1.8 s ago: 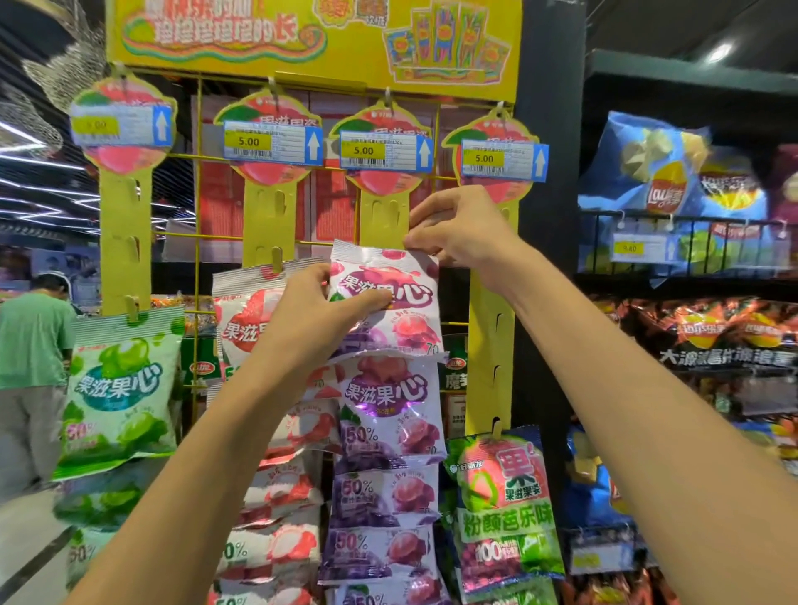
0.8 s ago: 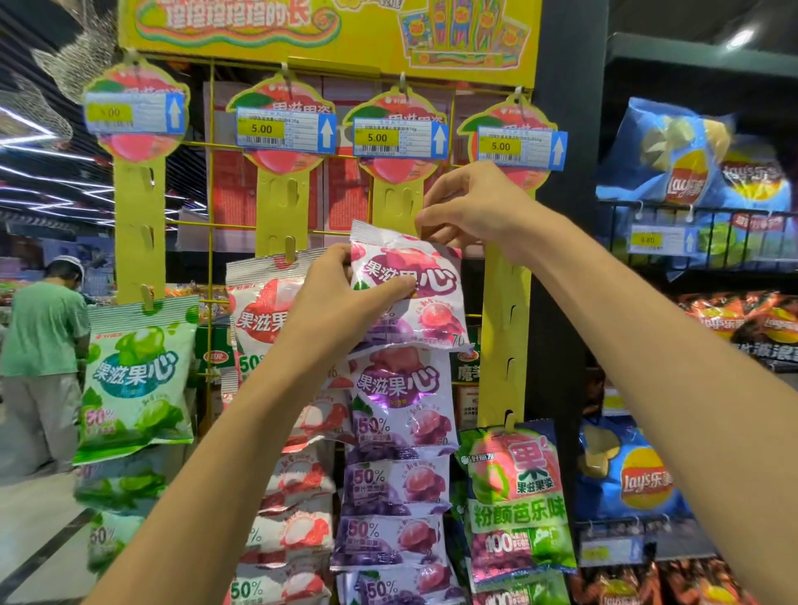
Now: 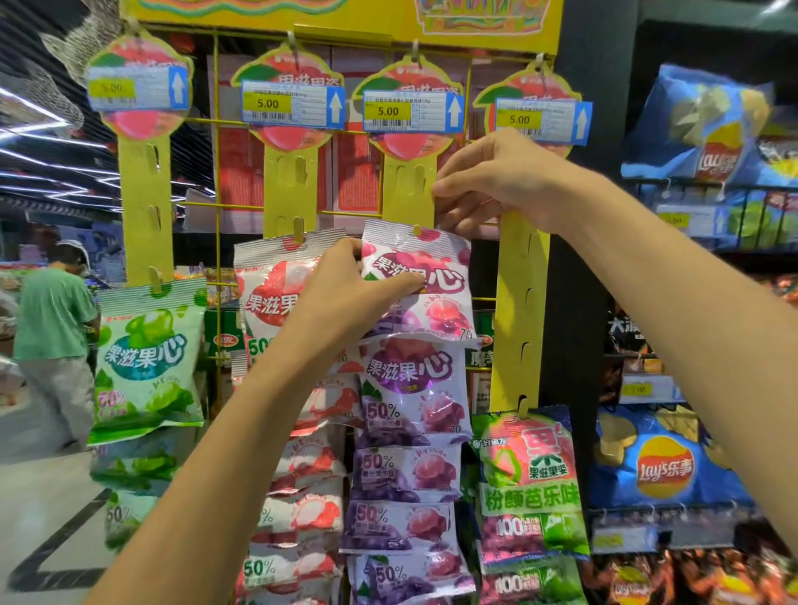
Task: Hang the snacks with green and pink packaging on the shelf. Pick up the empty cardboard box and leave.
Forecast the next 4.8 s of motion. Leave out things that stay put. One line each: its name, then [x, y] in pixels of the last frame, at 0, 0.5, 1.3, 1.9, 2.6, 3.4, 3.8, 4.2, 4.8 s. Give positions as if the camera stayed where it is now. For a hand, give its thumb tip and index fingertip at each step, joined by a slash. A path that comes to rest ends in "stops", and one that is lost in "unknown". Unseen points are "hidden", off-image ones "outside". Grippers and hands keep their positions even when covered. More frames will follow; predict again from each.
pink and purple candy bag: [418, 283] [411, 306] [421, 304] [421, 304] hidden hidden hidden hidden hidden
left hand: [429, 266]/[389, 243] [421, 308]/[358, 220] [429, 353]/[415, 261] outside/[780, 546] outside outside outside outside outside
right hand: [435, 192]/[429, 194] [438, 193]/[434, 197] [455, 310]/[460, 242] outside outside outside outside outside outside

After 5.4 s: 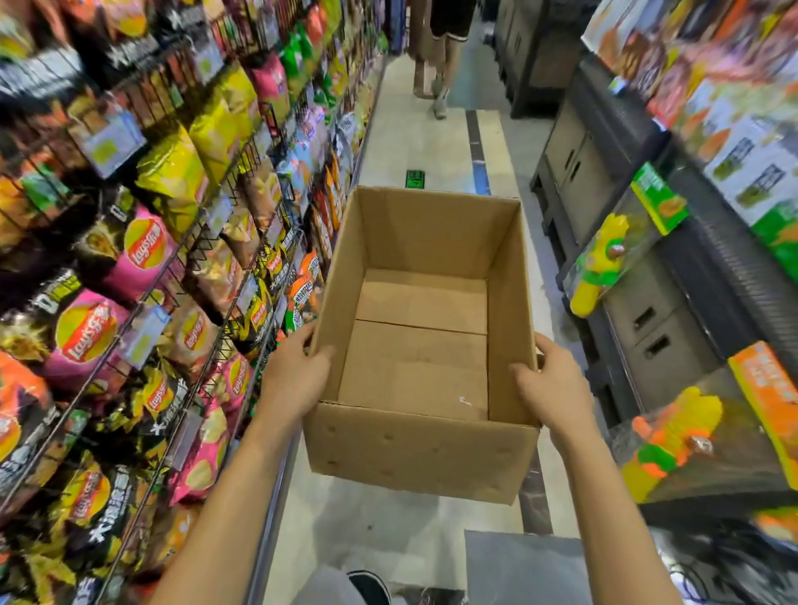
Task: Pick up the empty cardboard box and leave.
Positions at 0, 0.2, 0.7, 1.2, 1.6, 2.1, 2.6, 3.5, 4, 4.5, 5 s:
empty cardboard box: [424, 343] [423, 314] [404, 210] [409, 150] [413, 99] [421, 57] [445, 35] [476, 2] [514, 1] [553, 1] [596, 0]
left hand: [330, 342]/[331, 318] [338, 307]/[338, 287] [340, 199]/[344, 193] [357, 136]/[360, 131] [369, 86]/[370, 84] [385, 43]/[385, 48] [415, 27]/[414, 29] outside outside outside outside
right hand: [513, 359]/[504, 333] [505, 326]/[501, 302] [462, 219]/[455, 205] [454, 151]/[455, 140] [453, 96]/[453, 90] [450, 51]/[450, 46] [469, 33]/[469, 21] [494, 0]/outside outside outside outside

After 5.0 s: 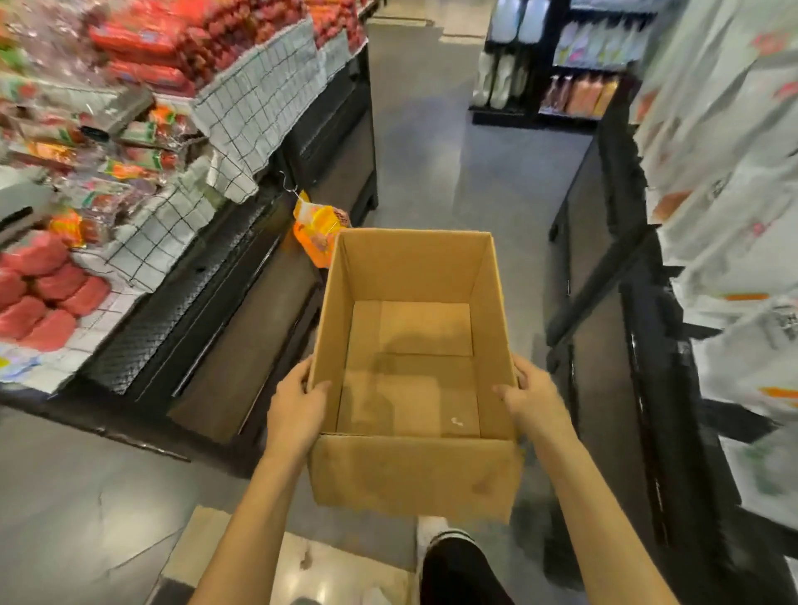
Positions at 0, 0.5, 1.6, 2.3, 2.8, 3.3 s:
empty cardboard box: [415, 373] [430, 217] [509, 172] [517, 233] [502, 290] [506, 314]
left hand: [327, 379]/[327, 355] [370, 217]/[368, 210] [484, 146]/[493, 147] [505, 206]/[517, 212] [497, 264]/[508, 268] [497, 292]/[504, 291]
right hand: [489, 379]/[481, 350] [484, 231]/[477, 211] [525, 201]/[530, 192] [511, 247]/[524, 253] [493, 306]/[503, 316] [493, 327]/[505, 338]

